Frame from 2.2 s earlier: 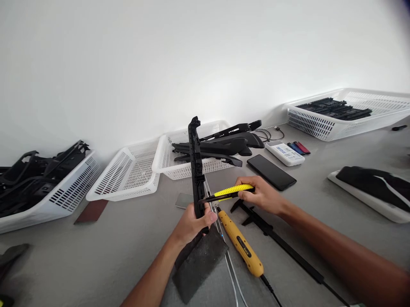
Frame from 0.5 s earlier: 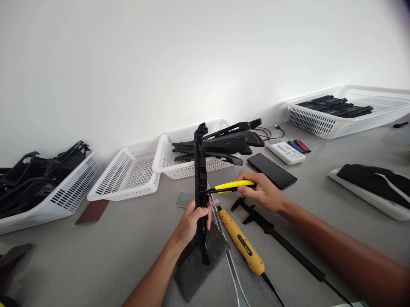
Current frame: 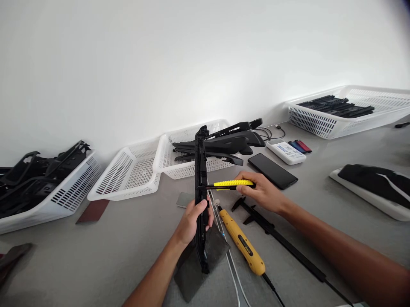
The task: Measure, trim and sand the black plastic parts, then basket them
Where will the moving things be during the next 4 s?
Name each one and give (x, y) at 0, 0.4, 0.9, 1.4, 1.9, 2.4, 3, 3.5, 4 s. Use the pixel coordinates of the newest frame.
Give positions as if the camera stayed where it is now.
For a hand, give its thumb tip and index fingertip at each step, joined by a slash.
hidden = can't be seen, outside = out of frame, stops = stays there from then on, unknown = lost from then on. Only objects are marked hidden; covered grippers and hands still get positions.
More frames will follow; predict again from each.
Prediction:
long black plastic trim part: (201, 191) (202, 198) (202, 204) (206, 211) (206, 220) (207, 231) (209, 239) (209, 242) (214, 253)
left hand: (207, 198)/(211, 204) (206, 198)/(214, 210) (210, 213)/(213, 192) (212, 204)/(213, 197) (205, 195)/(218, 203) (207, 201)/(219, 205) (212, 204)/(215, 210) (209, 198)/(219, 221) (209, 198)/(213, 200)
right hand: (235, 186)/(237, 189) (237, 182)/(236, 184) (239, 182)/(239, 185) (238, 185)/(237, 187) (237, 186)/(236, 187) (240, 182)/(238, 186) (237, 184)/(235, 189) (239, 178)/(241, 185) (236, 183)/(237, 189)

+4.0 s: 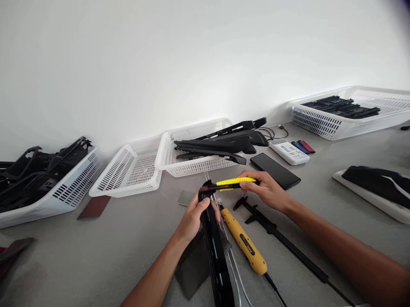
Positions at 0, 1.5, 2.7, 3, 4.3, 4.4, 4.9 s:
long black plastic trim part: (216, 252) (214, 249) (217, 237) (211, 232) (210, 225) (210, 225) (208, 220)
yellow and black utility knife: (231, 182) (238, 178) (231, 177) (231, 174) (232, 173) (233, 170) (235, 173)
left hand: (211, 196)/(215, 198) (208, 200)/(208, 202) (210, 205)/(207, 181) (211, 202)/(200, 177) (214, 205)/(219, 189) (214, 206)/(220, 190) (215, 207)/(214, 184)
right hand: (239, 182)/(239, 188) (246, 176)/(248, 184) (239, 179)/(236, 181) (237, 180)/(231, 176) (239, 176)/(233, 174) (240, 174)/(234, 173) (242, 174)/(241, 180)

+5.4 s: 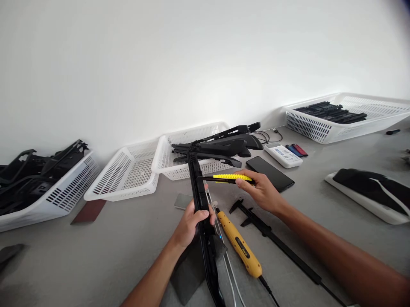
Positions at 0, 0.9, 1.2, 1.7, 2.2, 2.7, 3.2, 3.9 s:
long black plastic trim part: (204, 217) (205, 210) (205, 209) (204, 198) (203, 198) (204, 189) (205, 190) (201, 175)
left hand: (209, 210)/(211, 190) (211, 212)/(215, 193) (211, 211)/(214, 193) (211, 207)/(213, 194) (211, 206)/(212, 200) (215, 210)/(215, 194) (216, 213)/(214, 191) (213, 214)/(215, 194)
right hand: (235, 181)/(230, 180) (233, 184)/(229, 184) (236, 182)/(233, 184) (235, 179)/(234, 186) (235, 179)/(235, 187) stops

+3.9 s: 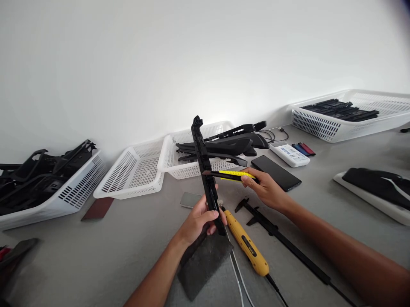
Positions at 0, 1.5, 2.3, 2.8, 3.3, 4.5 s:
long black plastic trim part: (206, 173) (195, 164) (196, 164) (197, 164) (214, 194) (224, 233)
yellow and black utility knife: (233, 175) (232, 185) (234, 177) (233, 183) (239, 184) (240, 184)
white and grey sanding block: (190, 200) (190, 200) (190, 200) (190, 200) (190, 200) (180, 190)
left hand: (219, 211)/(220, 192) (207, 194)/(211, 186) (195, 187)/(198, 188) (196, 188)/(198, 187) (206, 199)/(208, 213) (180, 180)/(187, 185)
right hand: (241, 176)/(243, 185) (235, 188)/(231, 183) (245, 176)/(236, 173) (248, 185)/(231, 178) (236, 190)/(227, 184) (222, 216)/(212, 204)

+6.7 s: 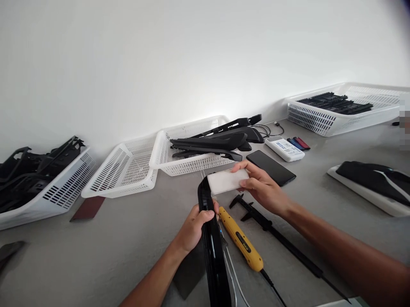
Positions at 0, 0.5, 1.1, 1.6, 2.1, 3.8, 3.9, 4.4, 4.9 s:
long black plastic trim part: (214, 249) (213, 247) (212, 249) (212, 251) (211, 247) (216, 247) (219, 247) (222, 248) (217, 237)
white and grey sanding block: (227, 181) (230, 177) (225, 178) (220, 178) (231, 169) (229, 182) (230, 172) (213, 192) (226, 173)
left hand: (216, 211)/(218, 213) (215, 209)/(216, 210) (215, 209)/(216, 210) (215, 209)/(216, 210) (213, 207)/(213, 208) (214, 206)/(215, 208) (214, 204)/(214, 206) (219, 210)/(222, 209) (223, 215)/(225, 218)
right hand: (238, 182)/(233, 175) (237, 181)/(231, 174) (233, 180)/(225, 174) (233, 181)/(226, 175) (235, 180)/(231, 167) (231, 171)/(244, 190) (236, 168)/(241, 187) (222, 195)/(215, 196) (234, 176)/(228, 176)

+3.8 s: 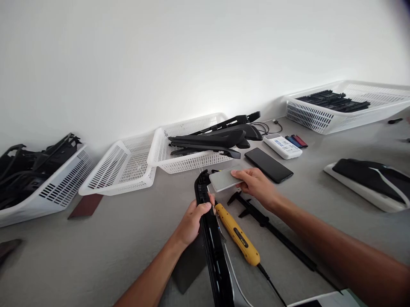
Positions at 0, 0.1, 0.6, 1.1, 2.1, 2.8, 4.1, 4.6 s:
long black plastic trim part: (213, 243) (216, 243) (219, 244) (215, 233) stops
white and grey sanding block: (227, 179) (228, 170) (211, 190) (224, 171) (214, 181) (217, 178) (220, 172) (232, 159)
left hand: (212, 203)/(213, 205) (212, 202)/(212, 203) (216, 207)/(219, 207) (221, 212)/(223, 215) (222, 217)/(221, 214) (222, 220)/(219, 217) (221, 214)/(219, 213) (221, 216)/(219, 214)
right hand: (229, 169)/(242, 187) (234, 166)/(238, 185) (219, 192)/(213, 194) (231, 174)/(226, 174) (225, 184)/(215, 185) (229, 179)/(218, 182) (229, 178)/(218, 175) (240, 168)/(235, 181)

